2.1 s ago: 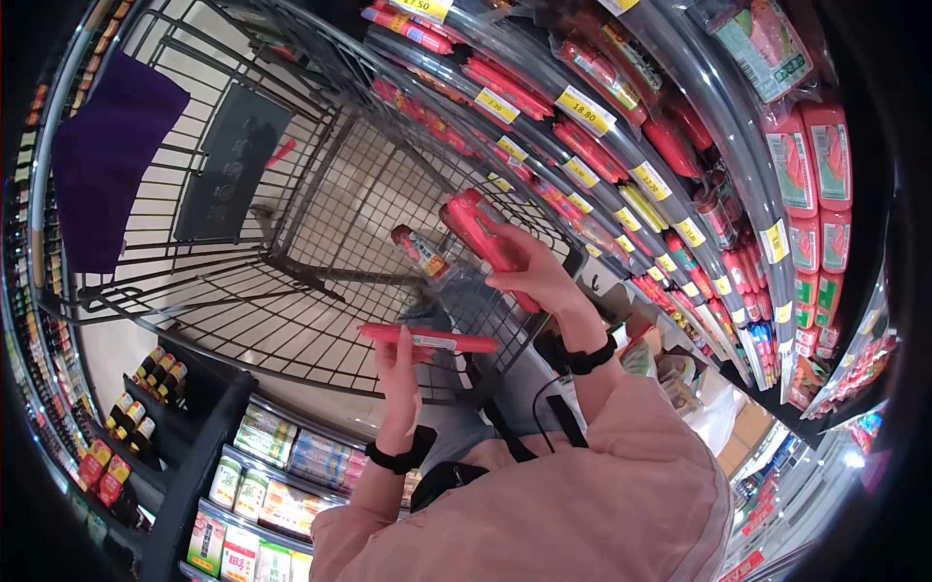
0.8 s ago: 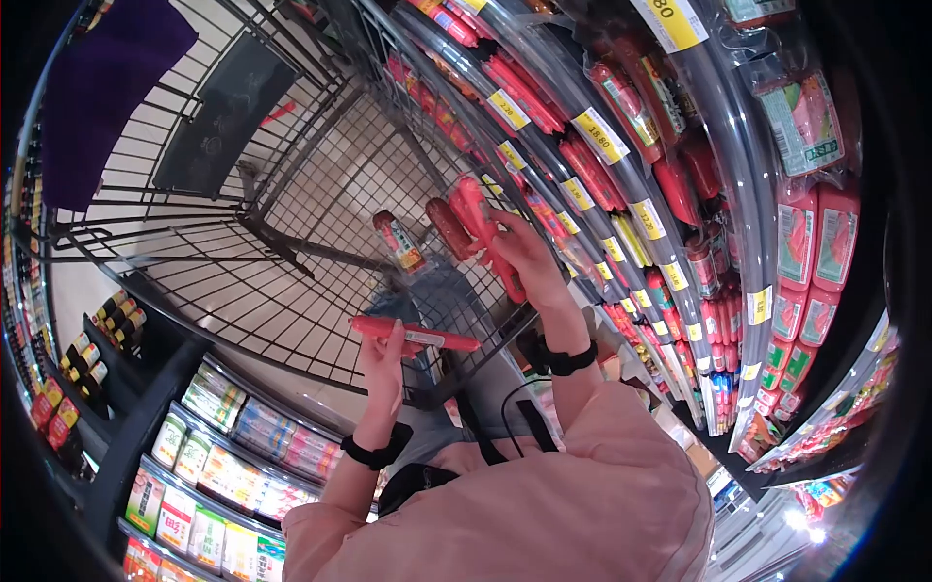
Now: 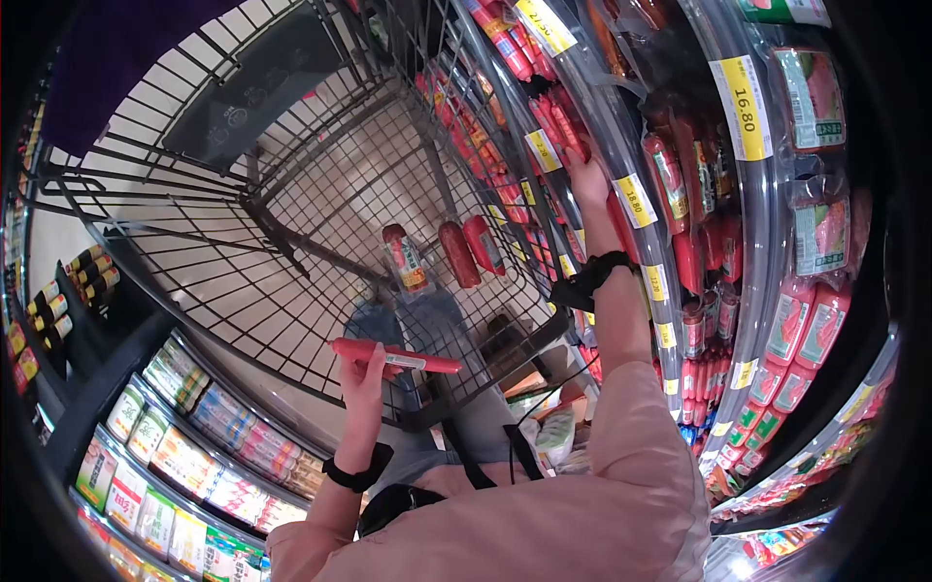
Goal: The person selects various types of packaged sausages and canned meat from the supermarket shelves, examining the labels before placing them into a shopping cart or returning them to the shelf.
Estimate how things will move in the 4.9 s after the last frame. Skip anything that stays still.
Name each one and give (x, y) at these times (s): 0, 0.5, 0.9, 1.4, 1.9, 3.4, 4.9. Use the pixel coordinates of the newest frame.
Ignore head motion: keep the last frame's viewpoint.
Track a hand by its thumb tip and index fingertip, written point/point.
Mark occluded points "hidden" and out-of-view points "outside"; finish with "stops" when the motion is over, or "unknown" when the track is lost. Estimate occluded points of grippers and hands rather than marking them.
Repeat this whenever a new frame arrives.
long red sausage with white label: (396, 358) (412, 350) (414, 357) (441, 388) (483, 417) (617, 451) (710, 389)
left hand: (378, 348)/(376, 345) (396, 340)/(394, 337) (399, 347)/(399, 344) (425, 374)/(427, 370) (471, 407)/(471, 396) (618, 446)/(616, 437) (703, 387)/(712, 385)
right hand: (571, 150)/(586, 134) (577, 144)/(593, 127) (576, 180)/(596, 158) (526, 398)/(510, 384) (537, 430)/(526, 416) (616, 469)/(618, 457) (553, 453)/(555, 447)

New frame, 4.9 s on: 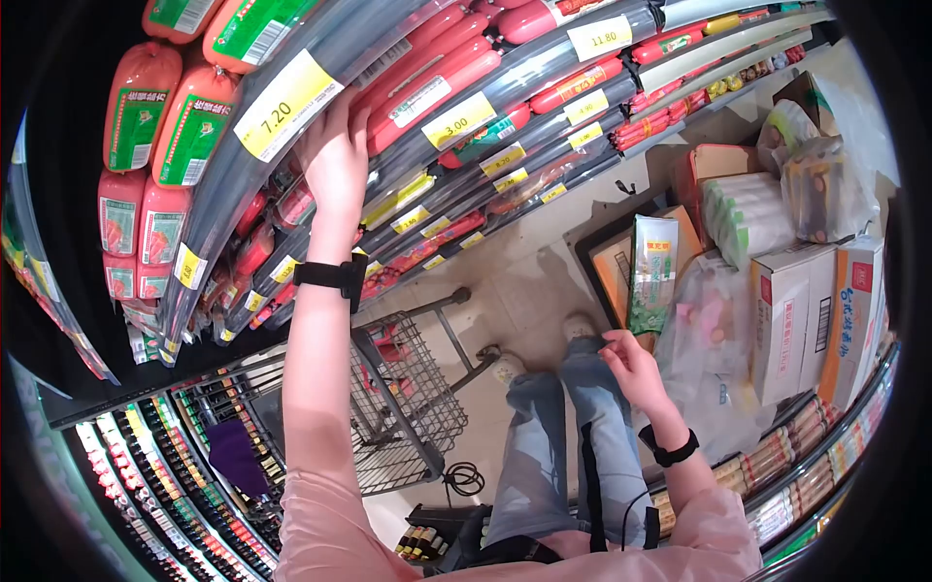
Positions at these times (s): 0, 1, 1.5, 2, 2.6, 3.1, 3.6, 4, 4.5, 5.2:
long red sausage with white label: (384, 61) (374, 53) (375, 62) (394, 66) (388, 85) hidden hidden hidden hidden hidden
vacuum-packed sausage with green and yellow label: (388, 386) (388, 386) (388, 386) (388, 386) (388, 386) (388, 386) (388, 386) (388, 386) (363, 404) (345, 467)
left hand: (361, 112)/(345, 97) (320, 116)/(318, 118) (329, 115)/(325, 123) (337, 117)/(325, 128) (332, 148)/(300, 133) (438, 356)/(414, 330) (367, 450)/(356, 442) (374, 477)/(367, 470) (377, 477)/(371, 470) (339, 469)/(342, 465)
right hand: (609, 353)/(611, 339) (626, 355)/(630, 343) (476, 208)/(469, 173) (435, 114)/(430, 98) (400, 72)/(380, 47) (431, 140)/(404, 106) (330, 415)/(318, 408) (387, 401)/(393, 392) (364, 413)/(361, 394) (328, 456)/(325, 444)

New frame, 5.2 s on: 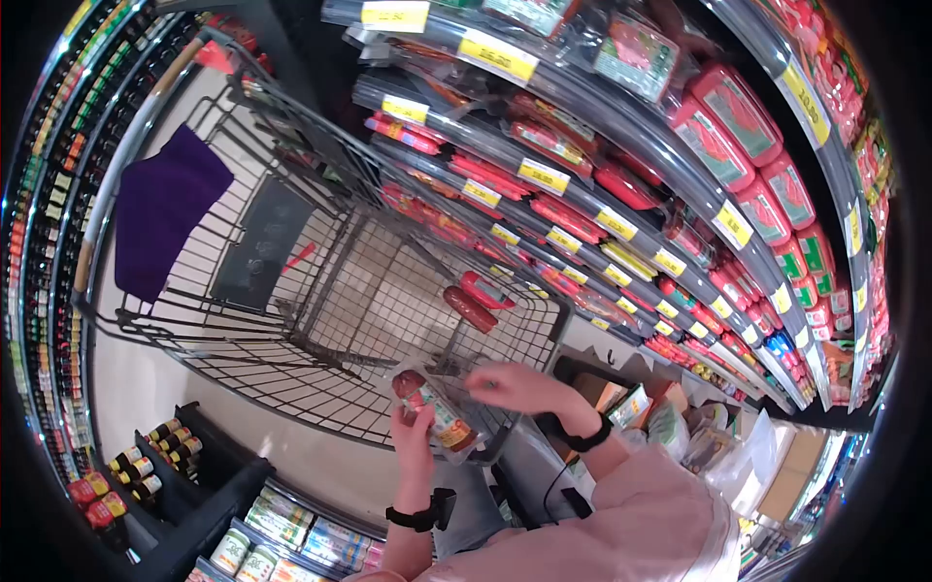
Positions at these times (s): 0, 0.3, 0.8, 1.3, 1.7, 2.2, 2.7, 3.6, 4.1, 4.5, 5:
vacuum-packed sausage with green and yellow label: (434, 410) (438, 416) (430, 417) (428, 411) (497, 388) (536, 382) (531, 390) (524, 393) (522, 379) (510, 387) (481, 424)
dark red sausage in clear vacuum pack: (470, 308) (470, 308) (461, 320) (486, 338) (571, 349) (612, 364) (603, 360) (705, 256) (695, 230) (704, 229) (704, 229)
left hand: (426, 408)/(417, 401) (426, 409)/(419, 403) (421, 409)/(414, 398) (419, 402)/(408, 388) (497, 389)/(482, 365) (522, 380)/(520, 362) (516, 383)/(514, 367) (514, 386)/(503, 373) (516, 378)/(501, 366) (507, 384)/(492, 373) (488, 424)/(463, 402)
right hand: (474, 396)/(465, 375) (451, 327)/(461, 312) (451, 309)/(455, 300) (481, 314)/(473, 320) (584, 349)/(571, 324) (635, 339)/(601, 333) (625, 342)/(597, 334) (691, 260)/(702, 234) (692, 226)/(710, 217) (648, 272)/(655, 258) (470, 293)/(473, 280)

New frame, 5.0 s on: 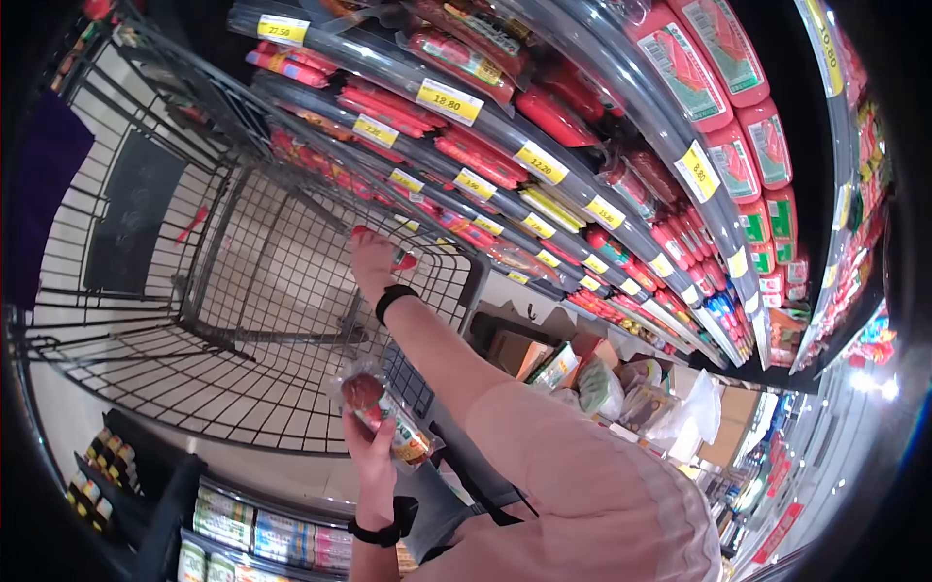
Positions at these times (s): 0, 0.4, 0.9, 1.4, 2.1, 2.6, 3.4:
vacuum-packed sausage with green and yellow label: (386, 419) (367, 427) (375, 416) (391, 395) (454, 110) (469, 25) hidden
short plump red packaged sausage: (383, 250) (360, 264) (584, 134) (557, 126) stops
left hand: (393, 419)/(360, 392) (370, 429)/(345, 401) (379, 416)/(356, 392) (396, 399)/(366, 371) (321, 385)/(372, 350) (323, 389)/(363, 372) (336, 414)/(333, 422)
right hand: (365, 251)/(368, 234) (345, 269)/(341, 247) (569, 149)/(564, 105) (512, 163)/(543, 117) (432, 136)/(453, 72) (457, 6)/outside (686, 492)/(694, 498)

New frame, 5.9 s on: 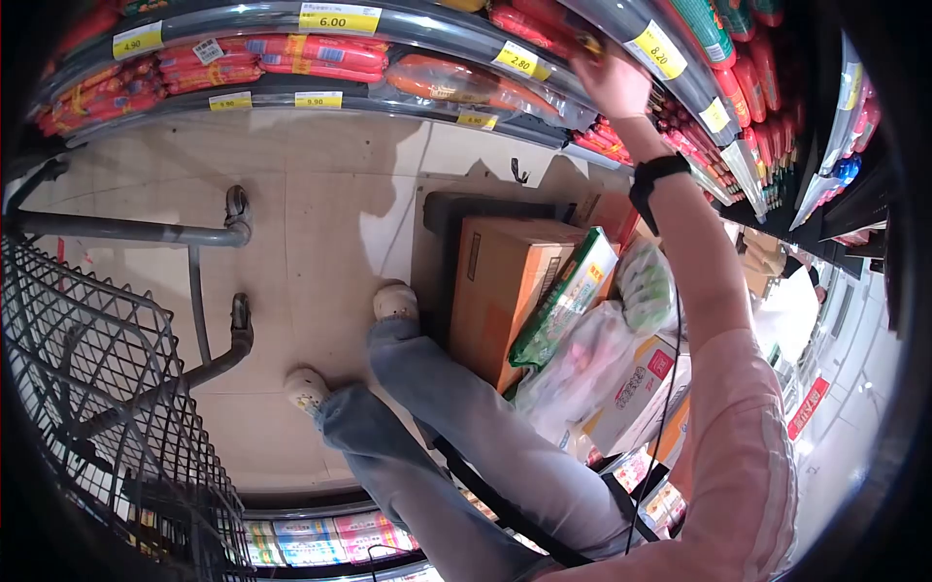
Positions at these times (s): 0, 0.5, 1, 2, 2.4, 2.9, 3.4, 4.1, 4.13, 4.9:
thick long red sausage: hidden hidden hidden (360, 514) (316, 466) (280, 371) (449, 569) hidden hidden hidden
thin black and yellow sausage stick: hidden hidden hidden (373, 524) (318, 461) (277, 352) outside hidden hidden hidden
gold ham sausage with red label: hidden outside outside outside outside (363, 210) (453, 494) hidden hidden hidden
gold ham sausage with red label: hidden hidden hidden outside outside outside outside (302, 243) (300, 297) hidden

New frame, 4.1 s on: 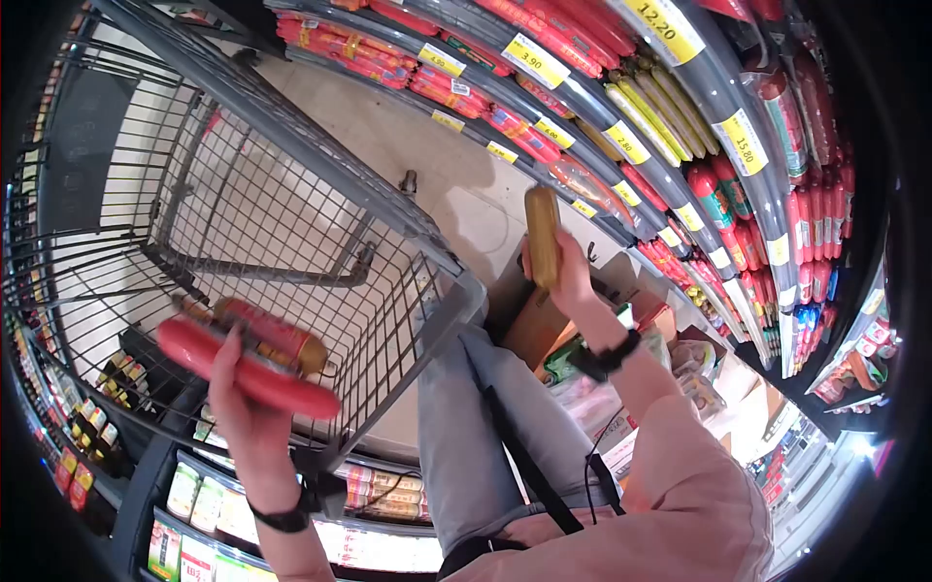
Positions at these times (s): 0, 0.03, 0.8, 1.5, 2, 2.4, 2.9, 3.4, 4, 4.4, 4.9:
thick long red sausage: (248, 371) (248, 361) (229, 302) (160, 347) (179, 342) (189, 341) (187, 347) (251, 295) (274, 273) (268, 241) (215, 177)
thin black and yellow sausage stick: (236, 338) (236, 328) (234, 291) (178, 343) (197, 335) (212, 335) (213, 339) (249, 266) (268, 252) (267, 202) (267, 202)
gold ham sausage with red label: (271, 335) (273, 327) (279, 274) (235, 313) (259, 310) (269, 315) (271, 315) (286, 269) (296, 251) (272, 266) (230, 227)
gold ham sausage with red label: (543, 237) (547, 252) (496, 310) (306, 290) (310, 290) (319, 295) (327, 293) (498, 237) (545, 90) (525, 83) hidden
left hand: (230, 339)/(239, 317) (234, 327)/(241, 308) (238, 301)/(251, 264) (198, 365)/(193, 328) (223, 367)/(213, 329) (232, 368)/(212, 331) (233, 371)/(206, 331) (247, 271)/(255, 260) (272, 256)/(284, 250) (248, 263)/(259, 265) (209, 273)/(213, 251)
right hand: (554, 228)/(535, 223) (564, 241)/(535, 239) (475, 359)/(488, 272) (309, 364)/(308, 245) (318, 361)/(313, 249) (342, 371)/(320, 258) (363, 371)/(329, 249) (513, 276)/(464, 196) (551, 94)/(564, 78) (514, 89)/(525, 63) (462, 50)/(473, 32)

